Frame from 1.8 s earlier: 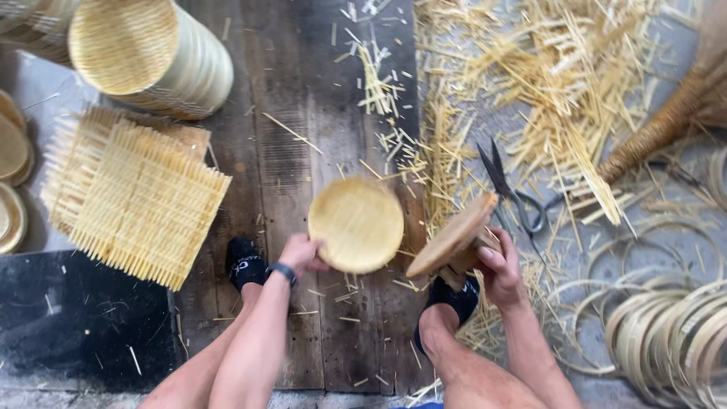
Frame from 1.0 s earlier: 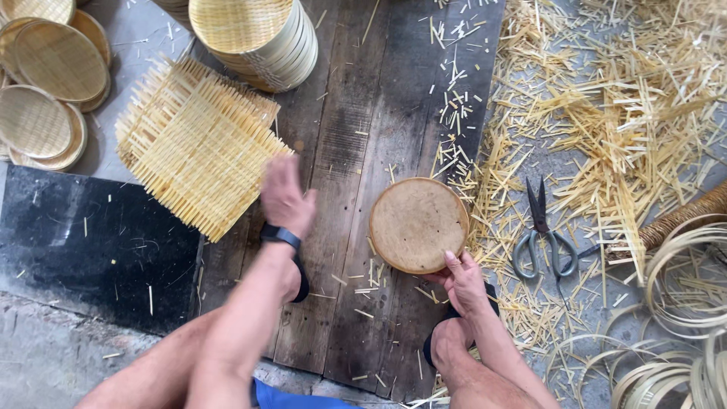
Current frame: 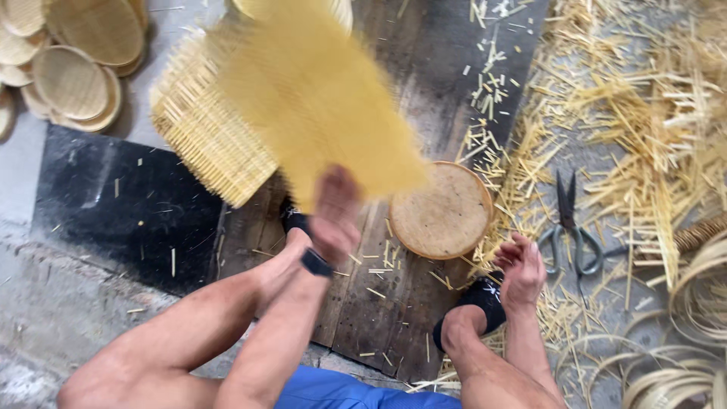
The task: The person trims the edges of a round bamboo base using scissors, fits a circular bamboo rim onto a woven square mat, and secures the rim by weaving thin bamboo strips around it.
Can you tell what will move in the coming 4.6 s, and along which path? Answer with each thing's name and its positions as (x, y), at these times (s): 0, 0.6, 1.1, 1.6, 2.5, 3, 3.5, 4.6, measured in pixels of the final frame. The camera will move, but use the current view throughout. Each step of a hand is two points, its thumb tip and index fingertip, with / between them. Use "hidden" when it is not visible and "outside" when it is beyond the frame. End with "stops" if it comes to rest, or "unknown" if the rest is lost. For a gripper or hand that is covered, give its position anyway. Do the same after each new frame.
woven bamboo mat: (316, 102) (455, 213) (459, 209) stops
thin bamboo hoop: hidden hidden hidden hidden (649, 263) (500, 241) (481, 261) (461, 203)
thin bamboo hoop: hidden hidden hidden hidden (717, 199) (656, 150) stops
left hand: (338, 207)/(338, 173) (400, 208)/(394, 195) (392, 207)/(386, 194) (361, 187)/(345, 175) (503, 211)/(512, 226) (443, 194)/(443, 210) (433, 200)/(428, 217) (412, 189)/(409, 180)
right hand: (536, 245)/(516, 236) (491, 237)/(496, 234) (520, 235)/(518, 237) (671, 320)/(674, 317) (600, 320)/(598, 313) (587, 243)/(564, 261) (557, 222)/(562, 256) (512, 216)/(520, 209)

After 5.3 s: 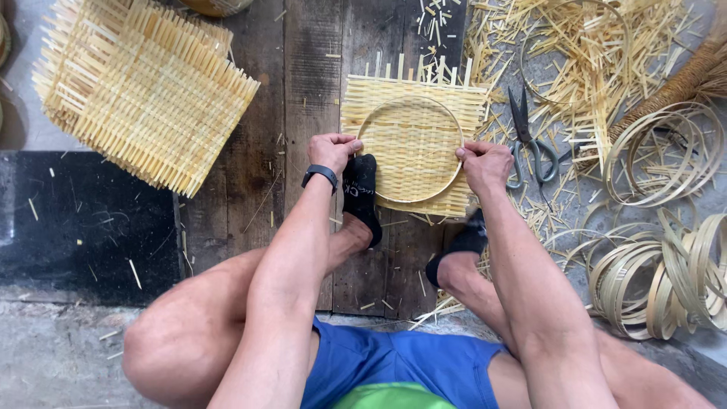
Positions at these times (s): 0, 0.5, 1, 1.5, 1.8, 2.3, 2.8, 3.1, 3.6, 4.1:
woven bamboo mat: (411, 144) (411, 144) (423, 131) (420, 120) (413, 130) (417, 131) (418, 137) (419, 129) (416, 138) (418, 137)
left hand: (359, 144)/(354, 140) (356, 141)/(352, 140) (421, 101)/(423, 94) (425, 84)/(424, 80) (419, 95)/(422, 94) (426, 87)/(412, 100) (442, 90)/(422, 106) (443, 86)/(435, 95) (439, 87)/(426, 99) (399, 86)/(391, 112)
right hand: (459, 152)/(465, 145) (456, 154)/(464, 147) (377, 195)/(386, 149) (389, 173)/(386, 135) (425, 115)/(436, 84) (442, 94)/(438, 96) (444, 94)/(442, 115) (446, 94)/(452, 110) (454, 92)/(446, 120) (427, 85)/(431, 111)

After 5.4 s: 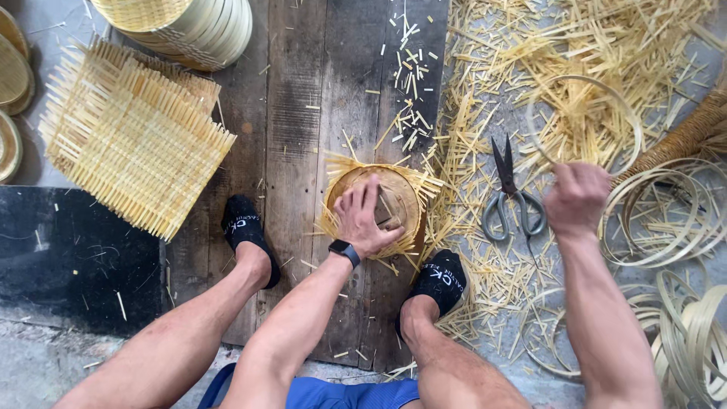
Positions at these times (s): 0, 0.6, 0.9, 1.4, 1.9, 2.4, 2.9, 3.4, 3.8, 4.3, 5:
round wooden mold with handle: (381, 207) (390, 212) (380, 207) (388, 202) (392, 209) (388, 211) (387, 213) (393, 215) (387, 215) (390, 206) (378, 203)
woven bamboo mat: (378, 204) (390, 210) (380, 204) (388, 200) (389, 208) (386, 211) (385, 211) (391, 213) (386, 213) (389, 206) (378, 203)
thin bamboo hoop: (376, 208) (388, 212) (377, 207) (386, 202) (389, 208) (386, 211) (385, 213) (391, 215) (386, 214) (389, 206) (378, 203)
thin bamboo hoop: (584, 125) (677, 242) (677, 242) (677, 242) hidden hidden hidden hidden hidden hidden hidden
large metal scissors: (509, 191) (517, 195) (506, 203) (450, 206) (458, 202) (458, 202) (455, 200) (442, 194) (438, 189) (441, 188) (444, 194)
left hand: (402, 232)/(374, 174) (386, 240)/(413, 196) (391, 227)/(371, 180) (405, 216)/(368, 170) (397, 231)/(386, 175) (378, 229)/(399, 184) (407, 225)/(358, 179) (389, 240)/(392, 181) (374, 242)/(399, 188) (389, 228)/(373, 172) (401, 223)/(395, 187)
right hand: (561, 169)/(555, 171) (503, 228)/(530, 208) (492, 225)/(497, 226) (457, 222)/(476, 220) (470, 212)/(483, 205) (468, 213)/(489, 210) (463, 213)/(488, 204) (457, 207)/(478, 192) (449, 205)/(472, 198) (448, 203)/(473, 192) (456, 211)/(482, 200)

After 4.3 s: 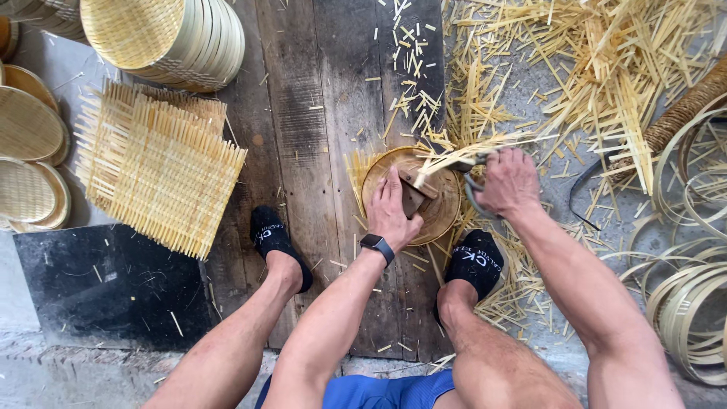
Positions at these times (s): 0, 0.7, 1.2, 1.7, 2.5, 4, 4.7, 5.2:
round wooden mold with handle: (411, 195) (398, 194) (407, 195) (405, 200) (407, 200) (385, 202) (400, 223) (418, 230)
woven bamboo mat: (410, 195) (398, 194) (407, 195) (405, 200) (407, 200) (386, 203) (400, 223) (417, 230)
thin bamboo hoop: (410, 195) (398, 194) (407, 195) (405, 200) (407, 200) (386, 203) (400, 223) (417, 230)
large metal scissors: (466, 167) (471, 173) (463, 170) (461, 168) (525, 154) (560, 160) (543, 165) (543, 165)
left hand: (415, 217)/(387, 163) (424, 211)/(413, 175) (418, 231)/(433, 196) (418, 230)/(432, 217) (419, 230)/(410, 170) (407, 207)/(348, 208) (399, 185)/(392, 176) (436, 184)/(432, 181)
right hand: (475, 182)/(502, 166) (486, 189)/(513, 173) (485, 180)/(509, 172) (482, 190)/(502, 175) (524, 162)/(544, 167) (539, 177)/(555, 189) (486, 171)/(479, 165) (456, 210)/(459, 213)

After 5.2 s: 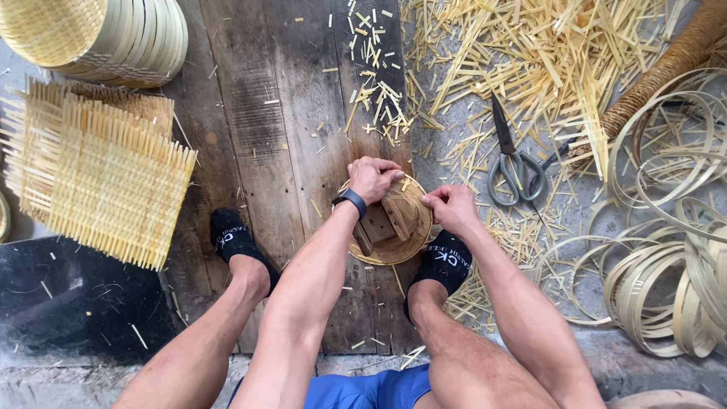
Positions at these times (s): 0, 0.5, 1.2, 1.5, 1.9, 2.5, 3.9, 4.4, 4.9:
round wooden mold with handle: (386, 219) (379, 214) (379, 189) (375, 173) (366, 176) (392, 186) (457, 183) (462, 187) (450, 191)
woven bamboo mat: (385, 219) (379, 214) (380, 190) (375, 173) (364, 174) (381, 174) (352, 197) stops
thin bamboo hoop: (385, 219) (379, 214) (380, 190) (375, 173) (364, 174) (381, 174) (352, 197) stops
left hand: (401, 172)/(398, 168) (336, 183)/(330, 180) (340, 213)/(342, 206) (359, 213)/(364, 209) (336, 216)/(336, 205) (357, 165)/(361, 167) (300, 193)/(305, 188) (308, 202)/(303, 199) (344, 236)/(337, 239)
right hand: (423, 197)/(425, 200) (419, 215)/(420, 211) (420, 213)/(416, 216) (411, 198)/(407, 201) (407, 200)/(431, 169) (372, 208)/(425, 174) (484, 204)/(464, 176) (484, 206)/(470, 181) (472, 209)/(460, 187)

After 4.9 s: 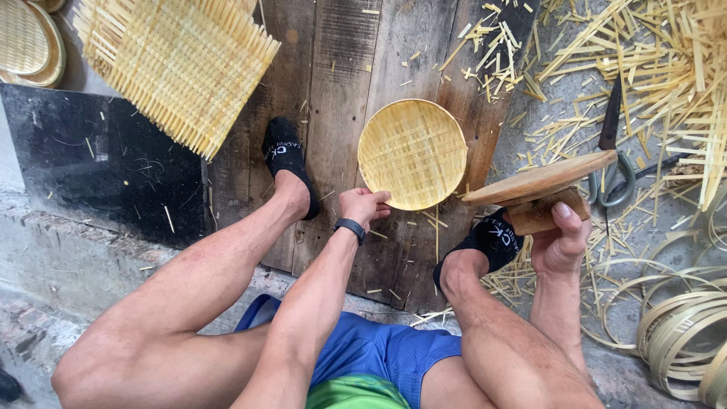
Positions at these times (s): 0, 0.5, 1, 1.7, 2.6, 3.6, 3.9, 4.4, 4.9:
round wooden mold with handle: (540, 182) (534, 181) (473, 169) (445, 147) hidden hidden hidden hidden hidden
woven bamboo mat: (412, 155) (404, 71) hidden hidden hidden hidden hidden hidden hidden
woven bamboo mat: (184, 66) (184, 66) (184, 66) (163, 39) (451, 156) stops
thin bamboo hoop: (412, 155) (404, 71) hidden hidden hidden hidden hidden hidden hidden
thin bamboo hoop: hidden hidden hidden hidden hidden outside outside (582, 178) (494, 179)
left hand: (387, 193)/(379, 194) (382, 116)/(388, 115) (439, 155)/(444, 157) (246, 108)/(212, 80) (410, 171)/(391, 139) (379, 143)/(345, 112) (370, 110)/(352, 88) (453, 113)/(501, 129) (379, 110)/(385, 152)
right hand: (562, 208)/(550, 181) (558, 206)/(563, 181) (528, 197)/(503, 157) (489, 186)/(473, 193) (493, 162)/(500, 158) (703, 239)/(704, 242) (700, 268)/(688, 259) outside/(699, 190) (667, 89)/(604, 130)

